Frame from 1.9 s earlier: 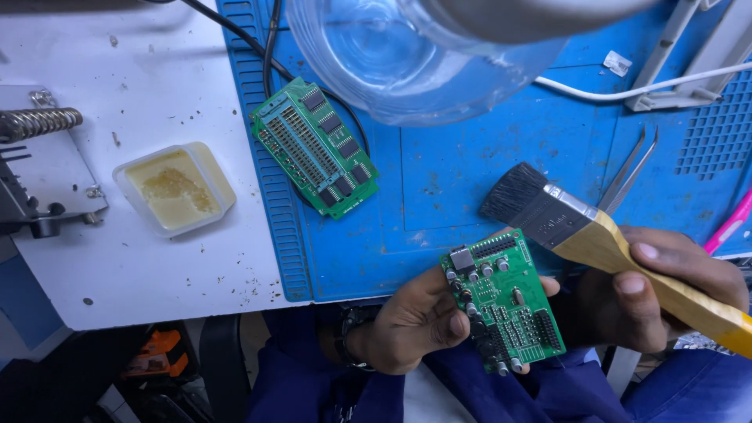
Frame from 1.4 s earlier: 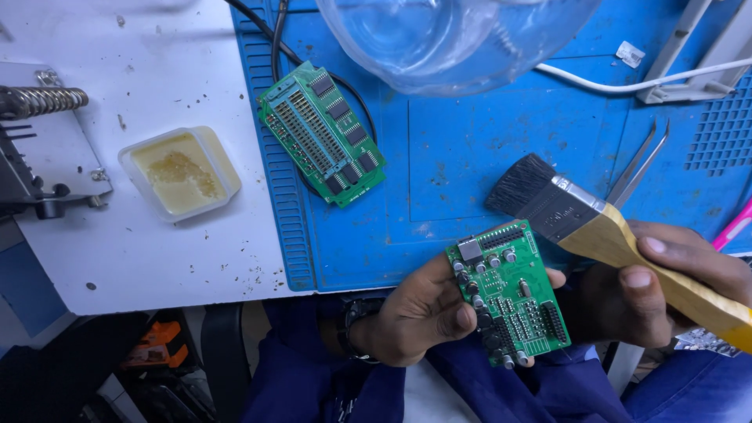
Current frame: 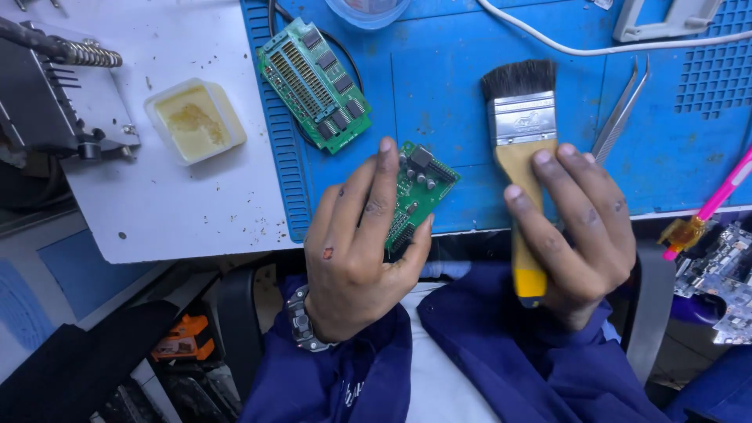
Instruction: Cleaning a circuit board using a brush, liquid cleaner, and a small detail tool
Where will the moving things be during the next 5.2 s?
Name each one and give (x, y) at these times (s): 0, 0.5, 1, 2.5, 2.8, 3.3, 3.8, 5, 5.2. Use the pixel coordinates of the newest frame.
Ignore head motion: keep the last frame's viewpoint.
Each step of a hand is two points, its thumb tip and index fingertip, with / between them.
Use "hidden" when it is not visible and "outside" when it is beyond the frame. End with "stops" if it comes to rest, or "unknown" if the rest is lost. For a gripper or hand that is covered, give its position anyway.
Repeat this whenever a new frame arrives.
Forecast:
green circuit board with USB port: (414, 194) (410, 186) (390, 180) (379, 181) (380, 183) (378, 188) (378, 188) (364, 201) (363, 204)
pink toothbrush: (717, 200) (681, 263) (647, 322) (409, 215) (400, 222) (402, 221) (468, 266) (405, 221) (396, 227)
left hand: (425, 205)/(393, 153) (429, 192)/(392, 151) (418, 201)/(351, 152) (377, 198)/(360, 165) (381, 200)/(359, 165) (384, 203)/(353, 163) (389, 210)/(350, 167) (389, 212)/(317, 160) (392, 215)/(311, 160)

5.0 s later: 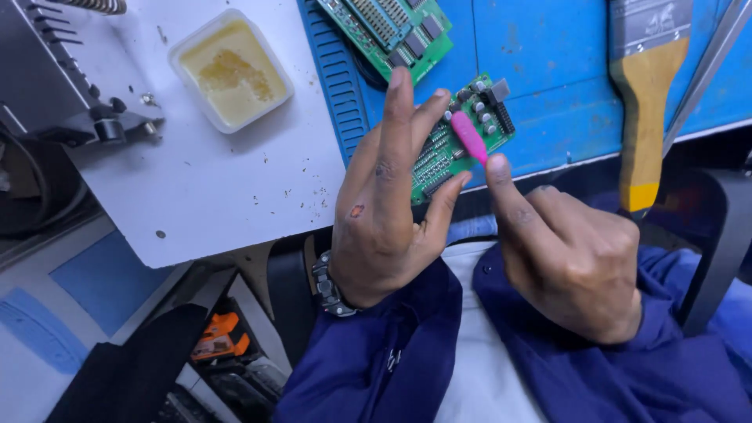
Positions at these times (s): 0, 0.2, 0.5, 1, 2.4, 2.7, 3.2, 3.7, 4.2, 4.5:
green circuit board with USB port: (454, 143) (456, 146) (458, 136) (453, 135) (459, 132) (455, 124) (465, 126) (472, 137) (483, 133) (490, 166)
pink toothbrush: (489, 165) (479, 174) (501, 160) (502, 169) (583, 183) (506, 156) (500, 156) (508, 157) (631, 199) (617, 193)
left hand: (471, 157)/(404, 92) (476, 160)/(404, 91) (478, 157)/(407, 87) (470, 161)/(399, 86) (472, 150)/(411, 77) (475, 146)/(407, 72) (476, 155)/(420, 78) (482, 162)/(435, 93) (499, 149)/(468, 91) (477, 164)/(485, 131)
right hand: (511, 207)/(494, 162) (511, 203)/(497, 158) (520, 198)/(505, 157) (520, 200)/(505, 161) (576, 220)/(576, 182) (534, 188)/(500, 154) (545, 198)/(500, 161) (562, 201)/(520, 160) (612, 205)/(650, 185) (595, 218)/(638, 180)

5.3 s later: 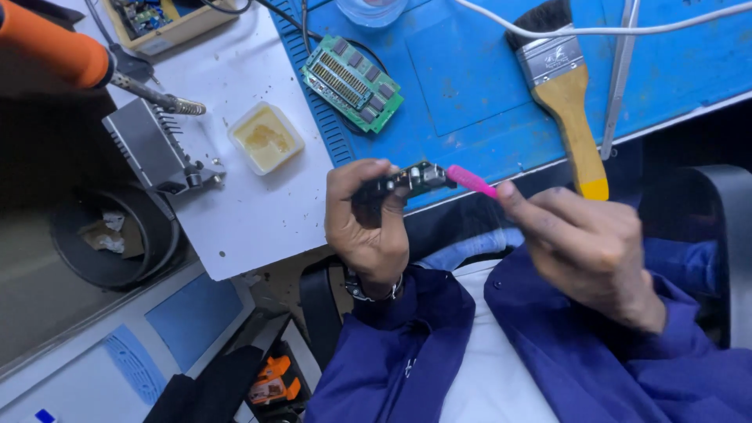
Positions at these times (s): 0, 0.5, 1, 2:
green circuit board with USB port: (399, 184) (428, 169) (425, 169) (452, 197)
pink toothbrush: (499, 195) (504, 204) (507, 173) (516, 208)
left hand: (399, 184)/(385, 169) (424, 172)/(417, 157) (419, 172)/(411, 155) (438, 254)/(438, 150)
right hand: (531, 209)/(506, 193) (516, 210)/(506, 190) (531, 175)/(516, 160) (519, 204)/(519, 194)

